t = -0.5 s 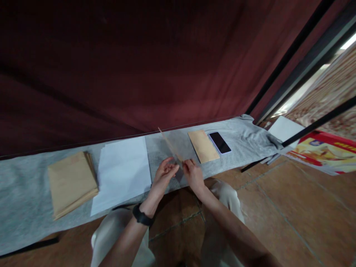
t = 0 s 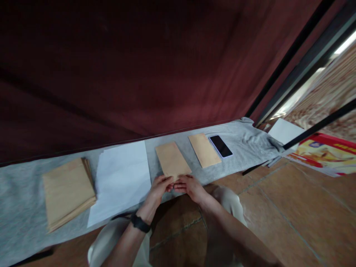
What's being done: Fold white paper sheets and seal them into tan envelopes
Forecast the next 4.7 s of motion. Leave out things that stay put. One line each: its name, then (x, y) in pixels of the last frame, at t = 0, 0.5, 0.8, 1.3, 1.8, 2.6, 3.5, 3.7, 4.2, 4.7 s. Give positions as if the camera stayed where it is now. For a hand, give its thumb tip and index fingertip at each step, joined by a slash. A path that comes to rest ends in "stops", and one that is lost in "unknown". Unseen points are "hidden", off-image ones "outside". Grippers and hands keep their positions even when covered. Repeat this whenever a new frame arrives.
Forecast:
left hand: (177, 177)/(175, 180) (173, 179)/(167, 179) (170, 178)/(164, 177) (166, 177)/(163, 177) (165, 178)/(163, 177) (164, 181)/(166, 178) (167, 179)/(170, 179) (167, 180)/(170, 179) (181, 189)/(180, 177) (178, 194)/(178, 181)
right hand: (178, 176)/(176, 181) (174, 189)/(170, 179) (175, 194)/(172, 180) (180, 184)/(177, 175) (181, 183)/(178, 174) (174, 193)/(173, 181) (180, 187)/(178, 176) (181, 188)/(179, 176) (183, 185)/(179, 175) (178, 185)/(176, 175)

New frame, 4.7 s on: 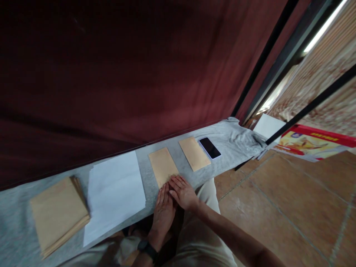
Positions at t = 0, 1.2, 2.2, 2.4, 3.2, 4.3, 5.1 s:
left hand: (173, 200)/(172, 188) (172, 185)/(172, 179) (167, 188)/(168, 191) (170, 195)/(171, 191) (172, 200)/(170, 186) (168, 201)/(166, 187) (175, 163)/(171, 155)
right hand: (172, 192)/(169, 183) (178, 175)/(175, 173) (175, 179)/(176, 182) (177, 180)/(177, 181) (176, 194)/(172, 184) (172, 198)/(169, 186) (174, 197)/(170, 185)

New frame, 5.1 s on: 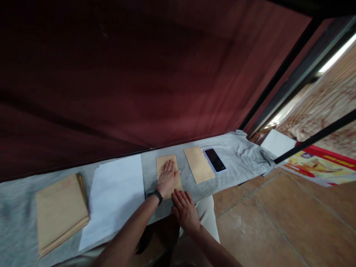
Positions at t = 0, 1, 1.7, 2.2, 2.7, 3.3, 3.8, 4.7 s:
tan envelope: (169, 177) (169, 175) (169, 176) (169, 176) (169, 176) (169, 175) (172, 167) (172, 177)
left hand: (178, 172)/(175, 163) (172, 212)/(172, 195) (170, 214)/(168, 198) (166, 212)/(163, 199) (164, 206)/(164, 197) (167, 194)/(165, 193) (172, 192)/(173, 193) (170, 197)/(168, 198)
right hand: (174, 208)/(172, 195) (174, 210)/(172, 195) (177, 208)/(175, 195) (176, 208)/(175, 195) (170, 210)/(169, 196) (172, 203)/(170, 191) (184, 184)/(181, 189) (184, 190)/(185, 194)

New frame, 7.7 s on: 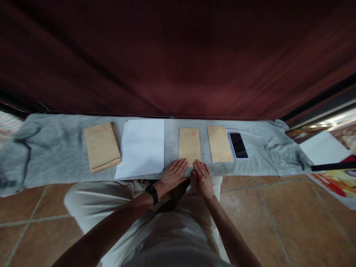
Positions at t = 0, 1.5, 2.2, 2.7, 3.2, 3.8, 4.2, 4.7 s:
left hand: (185, 178)/(189, 165) (184, 177)/(185, 164) (187, 178)/(187, 165) (183, 173)/(183, 164) (181, 163)/(179, 157) (186, 163)/(183, 162) unknown

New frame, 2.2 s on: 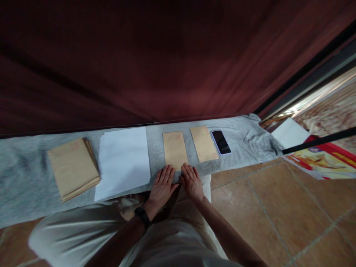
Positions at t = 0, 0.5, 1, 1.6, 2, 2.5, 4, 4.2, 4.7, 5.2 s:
tan envelope: (175, 150) (176, 150) (175, 151) (175, 150) (176, 150) (176, 151) (181, 140) (182, 139) (180, 147) (184, 146)
left hand: (176, 184)/(175, 170) (171, 180)/(170, 170) (168, 170)/(166, 163) (173, 168)/(171, 168) unknown
right hand: (183, 178)/(181, 167) (177, 181)/(175, 170) (178, 180)/(175, 169) (177, 180)/(176, 169) (178, 179)/(176, 169) (185, 177)/(183, 166) (195, 160)/(192, 156) (193, 161)/(191, 160) (188, 165)/(189, 168) (195, 164)/(196, 166)

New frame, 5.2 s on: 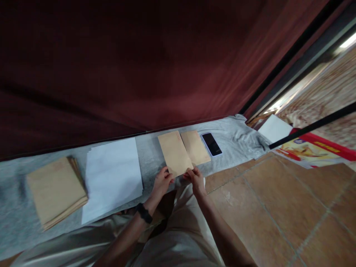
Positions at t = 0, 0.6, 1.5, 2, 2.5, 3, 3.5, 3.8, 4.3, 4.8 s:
tan envelope: (175, 153) (194, 147) (195, 147) stops
left hand: (175, 175)/(173, 170) (192, 166)/(190, 161) (193, 164)/(191, 161) (193, 163)/(190, 158) (192, 166)/(193, 160) (192, 166)/(195, 163) (193, 166)/(195, 164) (194, 166)/(195, 164) (199, 172)/(200, 162) (199, 174)/(199, 163)
right hand: (187, 169)/(189, 171) (204, 160)/(206, 166) (205, 158)/(205, 162) (206, 159)/(204, 163) (206, 159)/(204, 163) (206, 159)/(204, 163) (206, 159)/(204, 163) (206, 159)/(204, 163) (206, 165)/(203, 158) (204, 166)/(202, 159)

